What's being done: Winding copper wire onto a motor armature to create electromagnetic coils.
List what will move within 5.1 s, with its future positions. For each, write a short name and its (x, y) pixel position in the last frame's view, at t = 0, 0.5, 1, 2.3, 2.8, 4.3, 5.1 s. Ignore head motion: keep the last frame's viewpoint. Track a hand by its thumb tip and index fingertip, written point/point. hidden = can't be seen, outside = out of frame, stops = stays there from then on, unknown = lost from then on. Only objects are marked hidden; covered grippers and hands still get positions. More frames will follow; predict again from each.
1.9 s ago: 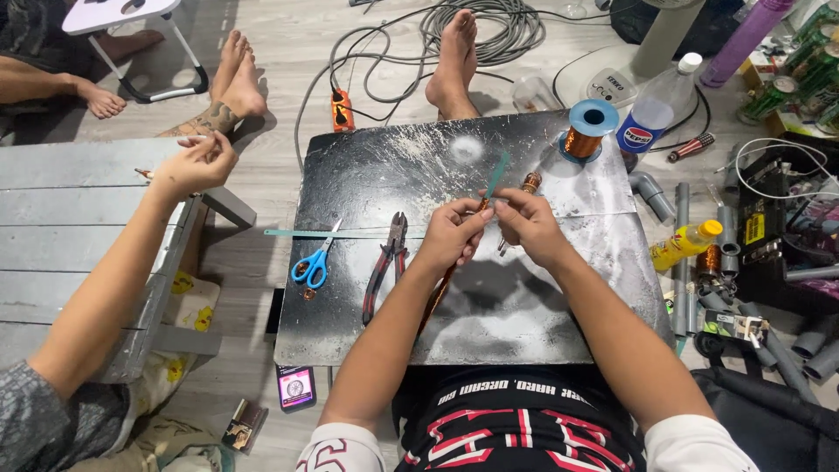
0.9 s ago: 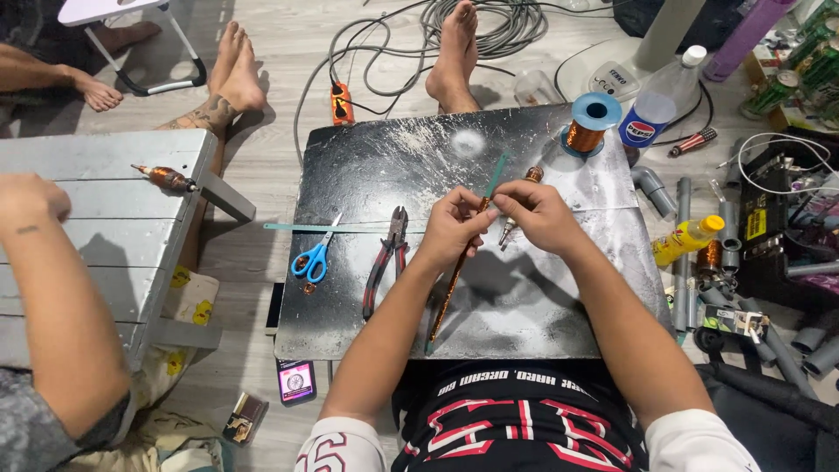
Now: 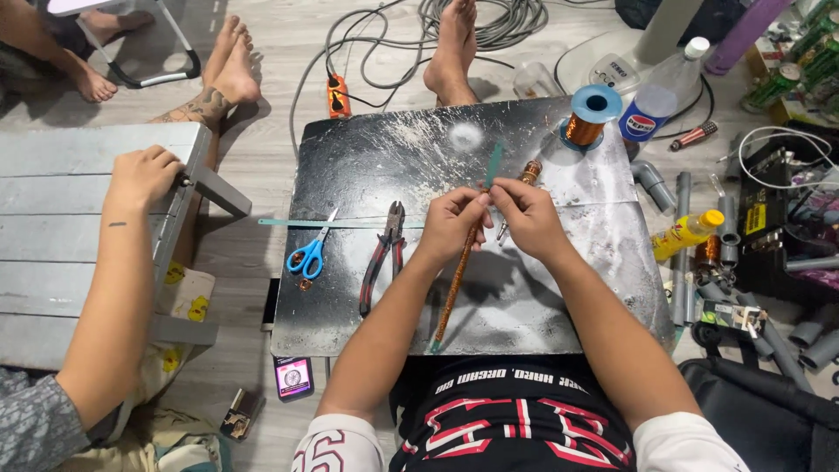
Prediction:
teal hacksaw blade wound with copper wire: (467, 246) (465, 241) (468, 244) (448, 229) (448, 232) (448, 240) (453, 239)
left hand: (482, 196)/(487, 202) (498, 215)/(490, 203) (484, 201)/(493, 208) (443, 175)/(456, 177) (447, 177)/(456, 172) (469, 189)/(468, 195) (478, 198)/(472, 196)
right hand: (492, 188)/(480, 194) (498, 189)/(492, 185) (497, 188)/(498, 196) (504, 185)/(504, 191) (511, 174)/(510, 179) (488, 191)/(481, 184) (491, 190)/(483, 188)

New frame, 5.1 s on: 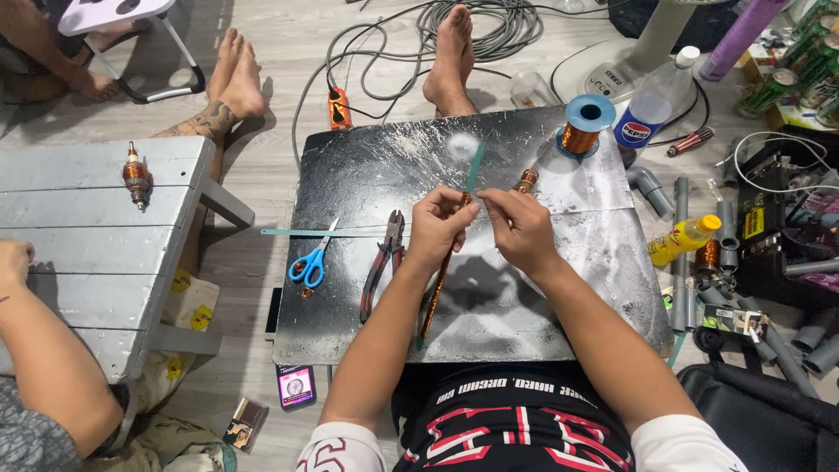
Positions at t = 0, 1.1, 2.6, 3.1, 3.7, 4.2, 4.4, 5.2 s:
teal hacksaw blade wound with copper wire: (450, 245) (459, 247) (465, 251) (458, 247) (458, 249) stops
left hand: (474, 205)/(468, 203) (478, 202)/(481, 212) (480, 203)/(488, 215) (480, 205)/(480, 208) (487, 213)/(473, 201) (481, 209)/(481, 211) stops
right hand: (486, 196)/(478, 195) (486, 200)/(479, 193) (488, 200)/(490, 207) (489, 195)/(478, 197) (485, 198)/(485, 199) (486, 199)/(485, 200) (490, 200)/(491, 198) (492, 201)/(490, 193)

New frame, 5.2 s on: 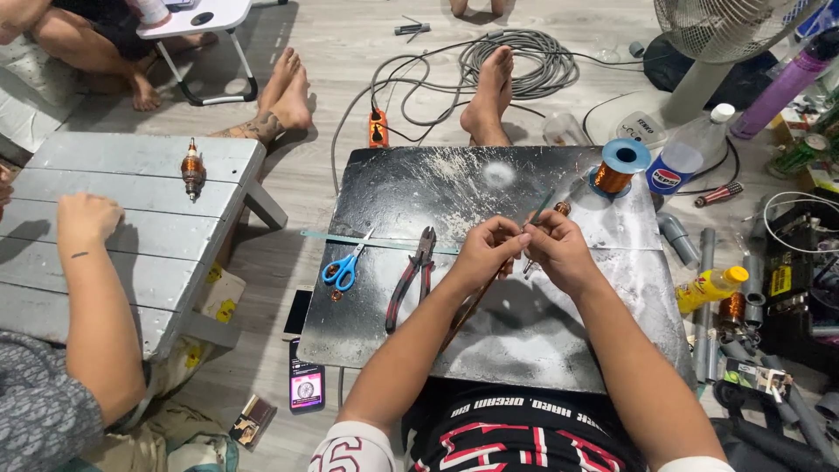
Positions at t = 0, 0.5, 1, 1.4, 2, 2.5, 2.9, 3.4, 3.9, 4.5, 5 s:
teal hacksaw blade wound with copper wire: (496, 273) (493, 276) (490, 275) (494, 275) (491, 272) (494, 267) (491, 270) (491, 281) (482, 278) stops
left hand: (525, 236)/(518, 237) (513, 227)/(513, 233) (529, 246)/(514, 234) (526, 245)/(518, 239) (517, 233)/(515, 233) (523, 244)/(512, 236) (519, 240)/(516, 241) (513, 231)/(519, 241) (508, 227)/(509, 234) (500, 221)/(504, 226) (500, 218)/(506, 225)
right hand: (528, 228)/(527, 220) (529, 226)/(524, 223) (523, 233)/(516, 223) (527, 229)/(524, 222) (528, 231)/(515, 221) (526, 229)/(517, 221) (529, 232)/(517, 219) (522, 227)/(516, 225) (518, 229)/(532, 235) (513, 231)/(515, 232) (570, 292)/(567, 289)

